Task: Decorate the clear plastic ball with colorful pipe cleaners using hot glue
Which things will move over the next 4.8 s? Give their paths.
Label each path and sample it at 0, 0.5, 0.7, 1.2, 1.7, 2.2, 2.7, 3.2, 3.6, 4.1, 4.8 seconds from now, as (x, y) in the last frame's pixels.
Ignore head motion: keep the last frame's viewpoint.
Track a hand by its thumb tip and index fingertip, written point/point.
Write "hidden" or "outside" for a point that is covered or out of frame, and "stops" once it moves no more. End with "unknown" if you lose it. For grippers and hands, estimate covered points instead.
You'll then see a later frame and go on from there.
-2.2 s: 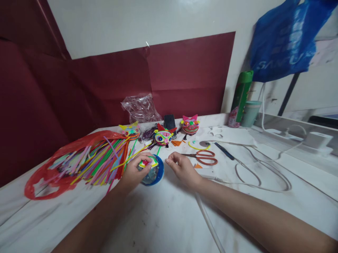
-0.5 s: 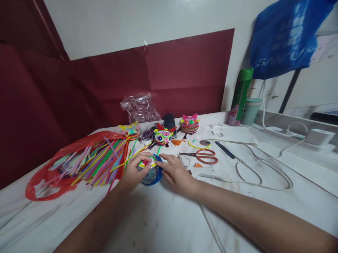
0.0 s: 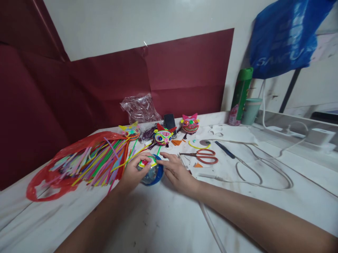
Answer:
clear plastic ball with blue trim and pipe-cleaner eye: (151, 171) (151, 170) (151, 170) (151, 171) (152, 171) (152, 174) (151, 173) (152, 173) (151, 171) (154, 176) (153, 179)
left hand: (150, 164)/(150, 162) (148, 165)/(146, 163) (148, 165)/(146, 163) (150, 166)/(149, 164) (150, 166)/(149, 164) (153, 170)/(155, 168) (152, 172)/(153, 156) (150, 164)/(151, 156) (145, 165)/(149, 156) (149, 173)/(153, 160) (152, 178)/(155, 164)
right hand: (165, 169)/(156, 163) (167, 160)/(170, 168) (167, 162)/(166, 166) (165, 171)/(155, 169) (165, 163)/(169, 167) (162, 173)/(155, 167) (160, 181)/(150, 170) (161, 176)/(152, 165) (169, 161)/(167, 155) (170, 156)/(169, 159) (162, 181)/(153, 174)

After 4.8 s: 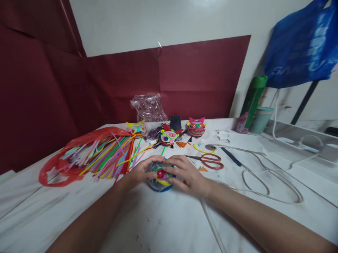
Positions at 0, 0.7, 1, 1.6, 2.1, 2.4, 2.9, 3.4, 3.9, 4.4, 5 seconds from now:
clear plastic ball with blue trim and pipe-cleaner eye: (160, 176) (159, 169) (159, 169) (159, 169) (159, 170) (159, 170) (159, 169) stops
left hand: (158, 175)/(162, 162) (152, 162)/(157, 152) (153, 163)/(157, 151) (154, 162)/(157, 152) (155, 163)/(157, 152) (156, 161)/(158, 154) (164, 174)/(157, 156) (160, 170)/(156, 154) (155, 165)/(153, 152) (156, 165)/(152, 151) (160, 168)/(155, 153)
right hand: (169, 180)/(161, 172) (172, 172)/(164, 168) (172, 172)/(164, 169) (172, 173)/(164, 168) (172, 173)/(164, 169) (171, 174)/(164, 170) (172, 173)/(165, 169) (174, 170)/(168, 165) (177, 156)/(180, 163) (178, 157)/(180, 162) (172, 168)/(165, 164)

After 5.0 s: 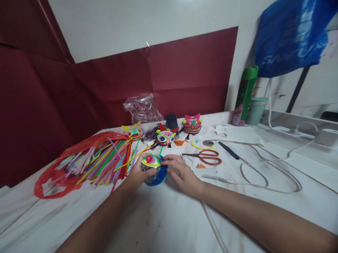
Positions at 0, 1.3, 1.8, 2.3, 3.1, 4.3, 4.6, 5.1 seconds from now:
left hand: (156, 170)/(152, 154) (162, 178)/(155, 158) (160, 175)/(151, 157) (157, 172)/(150, 155) (156, 172)/(151, 155) (159, 175)/(151, 154) (159, 177)/(153, 155) (155, 173)/(152, 156)
right hand: (168, 169)/(161, 166) (189, 146)/(188, 146) (182, 146)/(186, 149) (182, 146)/(185, 150) (190, 136)/(193, 137) (172, 168)/(166, 157) (171, 171)/(162, 163) (171, 173)/(162, 167)

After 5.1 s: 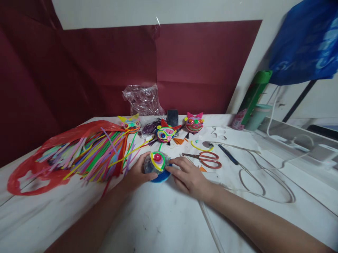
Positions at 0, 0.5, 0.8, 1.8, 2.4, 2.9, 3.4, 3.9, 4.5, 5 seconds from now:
clear plastic ball with blue trim and pipe-cleaner eye: (157, 167) (158, 167) (158, 168) (161, 171) (161, 174) (161, 176) (162, 176) (162, 177) (162, 171) (165, 170)
right hand: (175, 177)/(165, 170) (174, 179)/(163, 173) (177, 166)/(176, 167) (170, 178)/(170, 159) (164, 192)/(162, 164) (164, 192)/(159, 169) (167, 190)/(161, 170) (167, 189)/(162, 168) (184, 171)/(177, 157) (206, 180)/(196, 170)

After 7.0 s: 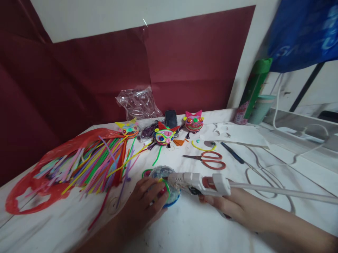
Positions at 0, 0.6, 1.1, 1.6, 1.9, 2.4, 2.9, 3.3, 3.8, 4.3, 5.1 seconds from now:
clear plastic ball with blue trim and pipe-cleaner eye: (164, 186) (164, 186) (163, 184) (164, 183) (163, 182) (161, 180) (158, 179) (158, 178) (158, 179) (155, 183) (156, 183)
white hot glue gun: (200, 183) (199, 182) (203, 180) (208, 167) (203, 168) (199, 168) (198, 170) (198, 171) (193, 175) stops
left hand: (164, 203)/(167, 198) (165, 203)/(167, 197) (162, 202)/(165, 192) (162, 200)/(166, 190) (162, 197)/(164, 185) (161, 192)/(160, 176) (158, 189)/(156, 173) (158, 188)/(154, 172) (160, 188)/(155, 172) (156, 188)/(153, 172) (157, 191)/(156, 170)
right hand: (205, 196)/(204, 206) (207, 195)/(206, 205) (208, 193)/(208, 201) (213, 177)/(213, 182) (210, 175)/(205, 172) (206, 178)/(203, 171) unknown

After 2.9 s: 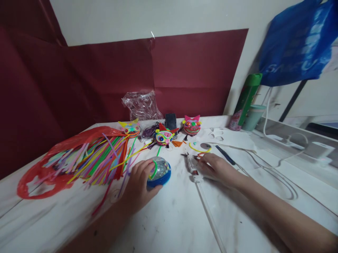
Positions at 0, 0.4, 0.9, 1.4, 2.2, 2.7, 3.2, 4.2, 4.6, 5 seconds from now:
left hand: (157, 181)/(156, 166) (157, 180)/(155, 165) (159, 180)/(155, 165) (155, 181)/(154, 165) (156, 183)/(157, 163) (146, 176)/(147, 160) (156, 183)/(156, 164) (156, 179)/(155, 163) (158, 181)/(158, 165) (157, 180)/(155, 161)

